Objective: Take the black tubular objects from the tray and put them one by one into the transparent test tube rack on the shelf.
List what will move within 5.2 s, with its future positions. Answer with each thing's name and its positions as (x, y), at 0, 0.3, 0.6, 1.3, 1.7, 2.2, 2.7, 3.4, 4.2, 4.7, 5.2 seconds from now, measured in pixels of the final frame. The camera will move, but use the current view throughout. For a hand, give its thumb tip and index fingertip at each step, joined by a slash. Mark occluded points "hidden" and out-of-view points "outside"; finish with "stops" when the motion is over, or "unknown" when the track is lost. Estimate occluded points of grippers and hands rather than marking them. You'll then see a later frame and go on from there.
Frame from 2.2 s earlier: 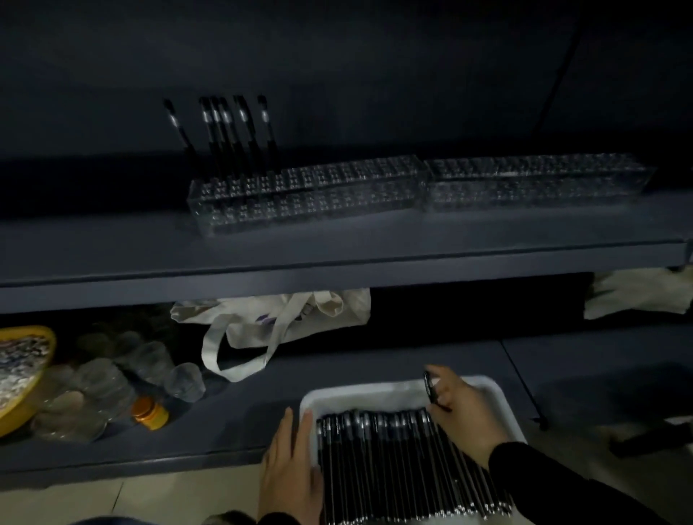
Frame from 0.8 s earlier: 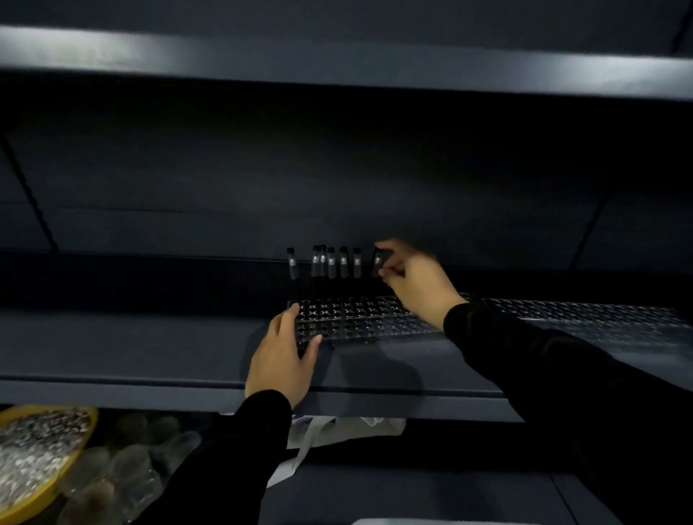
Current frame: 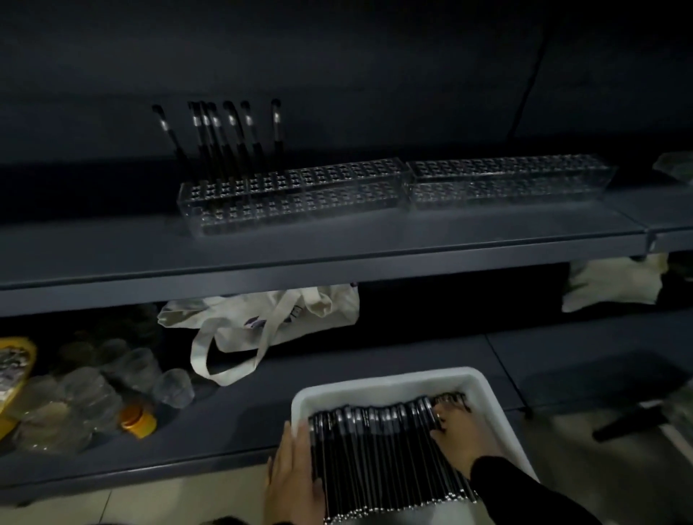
black pen: hidden hidden (429, 427) (307, 81) (287, 101) (289, 130) (288, 141) stops
black pen: hidden hidden hidden hidden hidden hidden hidden hidden hidden (406, 440) (404, 333)
left hand: (317, 462)/(288, 407) outside/(307, 437) (326, 496)/(303, 416) (223, 217)/(191, 183) (223, 217)/(192, 181) (216, 221)/(193, 182) (216, 221)/(193, 181) (281, 382)/(264, 324) (315, 452)/(284, 401) (323, 449)/(288, 399) (260, 336)/(242, 303)
right hand: (434, 427)/(429, 414) (431, 422)/(428, 408) (427, 418)/(428, 419) (297, 54)/outside (283, 93)/(281, 44) (290, 127)/(281, 81) (290, 141)/(270, 101) (401, 254)/(387, 219) (397, 427)/(402, 412) (400, 424)/(399, 417) (386, 302)/(367, 260)

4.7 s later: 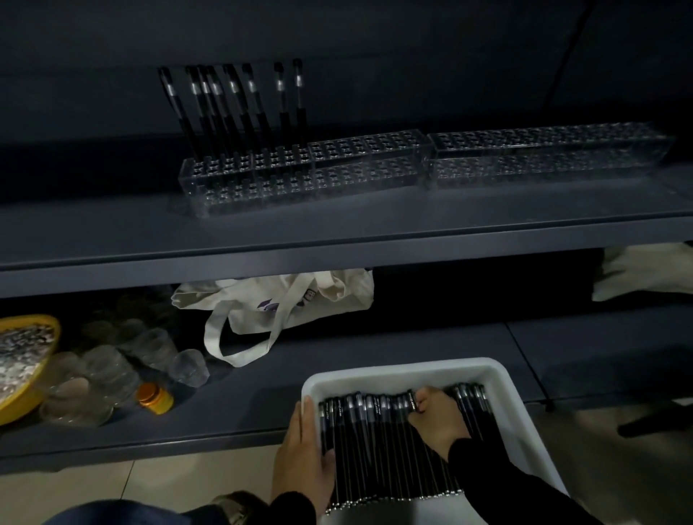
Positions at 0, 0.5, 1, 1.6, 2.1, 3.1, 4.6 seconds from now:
black pen: (420, 431) (420, 320) (360, 121) (330, 61) (311, 89) (315, 106) (315, 106)
left hand: (334, 436)/(299, 385) (264, 324)/(246, 288) (226, 192)/(191, 155) (223, 188)/(185, 152) (222, 188)/(182, 152) (302, 372)/(279, 333) (295, 356)/(287, 318)
right hand: (414, 414)/(414, 407) (402, 289)/(382, 243) (366, 75)/(365, 23) (320, 40)/outside (306, 75)/(298, 39) (438, 258)/(427, 212) (411, 311)/(420, 292)

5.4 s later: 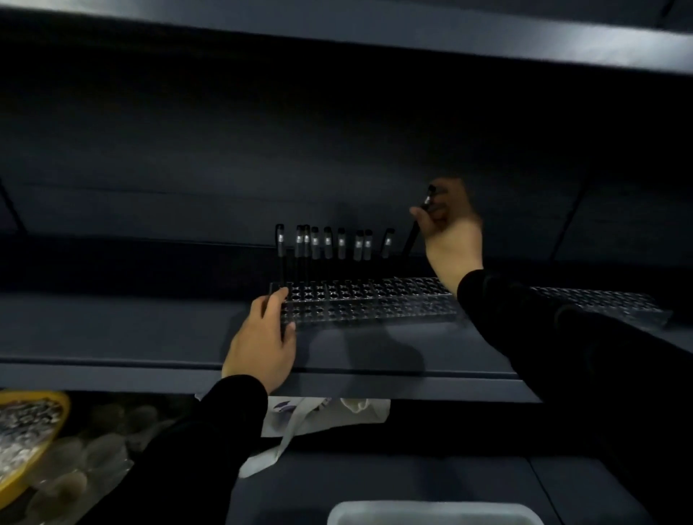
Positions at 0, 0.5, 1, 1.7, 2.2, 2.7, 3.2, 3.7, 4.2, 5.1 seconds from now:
black pen: (418, 224) (394, 246) (394, 255) stops
black pen: hidden hidden hidden hidden outside outside (498, 487) (477, 281) (449, 259) (414, 227)
left hand: (290, 318)/(282, 285) (287, 315)/(281, 282) (293, 324)/(277, 286) outside/(329, 517) outside/(326, 518) outside/(326, 518) (344, 435)/(330, 396) (296, 322)/(281, 293) (297, 306)/(279, 286) (298, 306)/(280, 283)
right hand: (416, 211)/(429, 189) (394, 240)/(395, 215) (432, 286)/(432, 250) outside outside outside (468, 446)/(467, 416) (455, 222)/(455, 207) (427, 215)/(433, 204) (422, 205)/(426, 196)

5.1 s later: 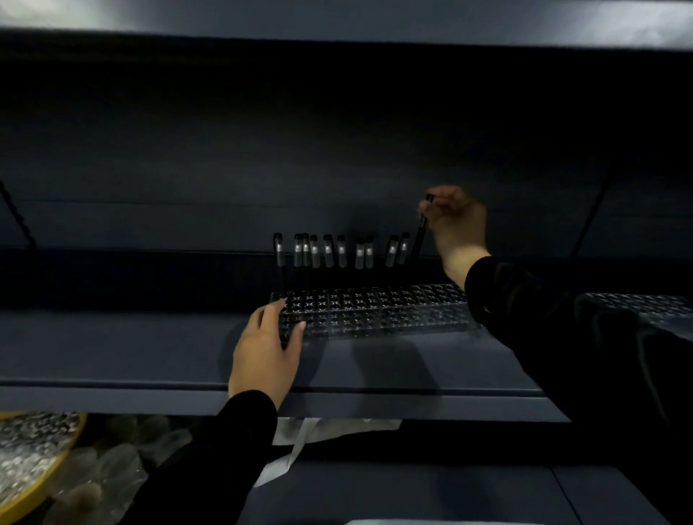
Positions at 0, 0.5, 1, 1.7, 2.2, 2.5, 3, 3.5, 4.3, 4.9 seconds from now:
black pen: (420, 233) (408, 256) (411, 263) stops
black pen: hidden hidden hidden hidden hidden outside (485, 427) (470, 220) (417, 261) (418, 259)
left hand: (299, 320)/(281, 296) (300, 322)/(280, 297) (299, 321)/(280, 295) outside/(325, 508) outside outside (341, 418)/(313, 387) (309, 322)/(288, 292) (308, 319)/(289, 290) (342, 390)/(328, 346)
right hand: (428, 208)/(432, 200) (404, 231)/(407, 224) (423, 253)/(413, 235) outside/(485, 523) outside outside (475, 387)/(477, 353) (466, 204)/(479, 170) (420, 260)/(415, 233) (486, 347)/(487, 307)

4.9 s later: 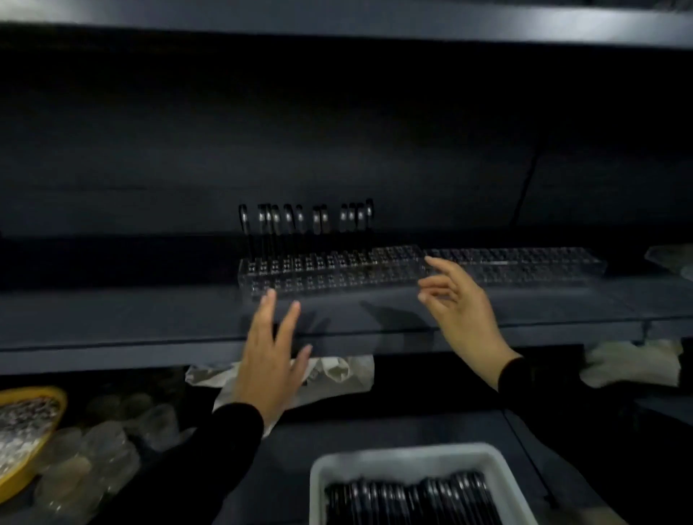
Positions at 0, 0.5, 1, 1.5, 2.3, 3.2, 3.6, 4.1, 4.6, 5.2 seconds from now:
black pen: hidden hidden (428, 524) (439, 374) (385, 219) (381, 227) stops
black pen: hidden hidden hidden hidden hidden hidden hidden hidden outside (435, 356)
left hand: (305, 339)/(291, 303) outside/(308, 465) (338, 519)/(313, 463) (306, 376)/(292, 339) (277, 293)/(250, 260) (337, 450)/(329, 403) (343, 517)/(321, 455) outside/(319, 456) outside/(321, 456) (299, 388)/(279, 346)
right hand: (421, 291)/(420, 258) outside/(428, 509) (429, 521)/(421, 511) (435, 372)/(426, 327) (385, 219)/(385, 190) (454, 406)/(439, 393) outside/(427, 516) (388, 515)/(401, 495) (391, 519)/(396, 486) (415, 345)/(416, 298)

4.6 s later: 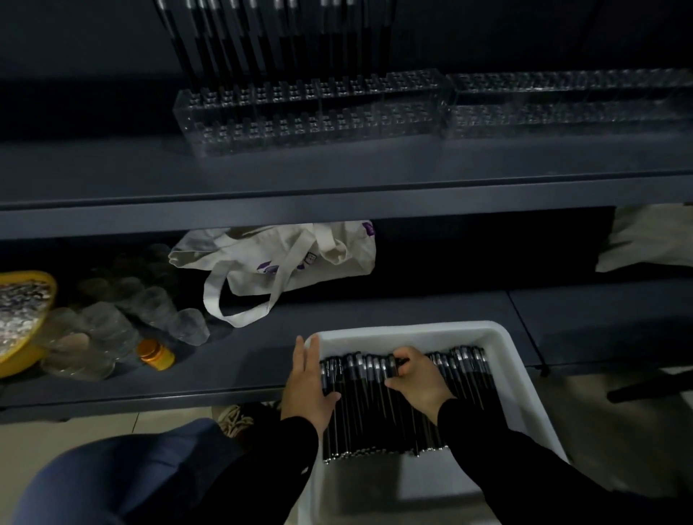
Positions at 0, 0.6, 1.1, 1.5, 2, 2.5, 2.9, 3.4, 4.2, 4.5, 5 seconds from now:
black pen: (400, 395) (453, 209) outside outside (408, 28) (405, 23) stops
black pen: hidden hidden hidden hidden hidden hidden hidden hidden (417, 386) (439, 256) outside
left hand: (338, 390)/(314, 329) (277, 258)/(244, 207) (240, 136)/(184, 90) (239, 132)/(182, 84) (237, 132)/(181, 85) (235, 143)/(183, 87) (319, 333)/(311, 289) (328, 385)/(308, 337) (307, 375)/(299, 318) (237, 244)/(205, 199) (227, 139)/(183, 87)
right hand: (386, 382)/(392, 355) (425, 194)/(432, 122) outside outside (408, 6)/outside (411, 31)/outside (429, 256)/(397, 207) (418, 390)/(421, 368) (417, 368)/(411, 346) (429, 228)/(437, 181) outside

